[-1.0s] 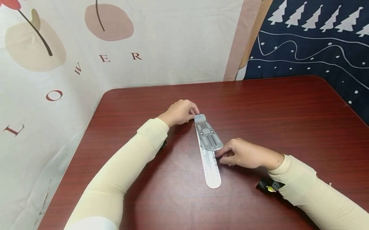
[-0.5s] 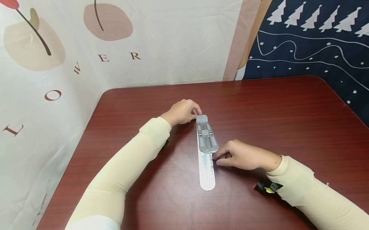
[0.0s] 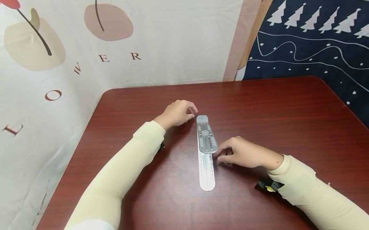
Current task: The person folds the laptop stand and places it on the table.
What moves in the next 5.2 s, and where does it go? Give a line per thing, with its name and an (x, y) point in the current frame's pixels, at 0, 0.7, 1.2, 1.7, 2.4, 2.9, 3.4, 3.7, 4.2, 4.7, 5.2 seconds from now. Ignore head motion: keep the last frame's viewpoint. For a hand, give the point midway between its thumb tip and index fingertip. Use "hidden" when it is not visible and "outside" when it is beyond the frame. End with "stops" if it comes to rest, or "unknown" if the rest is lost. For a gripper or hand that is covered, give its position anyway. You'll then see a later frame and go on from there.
left hand: (190, 114) (186, 125) (190, 131) (191, 136) (193, 142) (193, 142) stops
right hand: (212, 161) (214, 138) (209, 138) stops

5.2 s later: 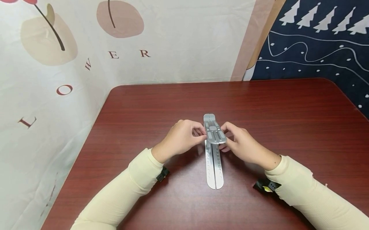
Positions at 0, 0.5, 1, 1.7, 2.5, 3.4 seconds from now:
left hand: (201, 138) (201, 137) (201, 134) (201, 130) (201, 137) (201, 148)
right hand: (216, 138) (216, 137) (217, 130) (214, 131) (216, 137) (215, 147)

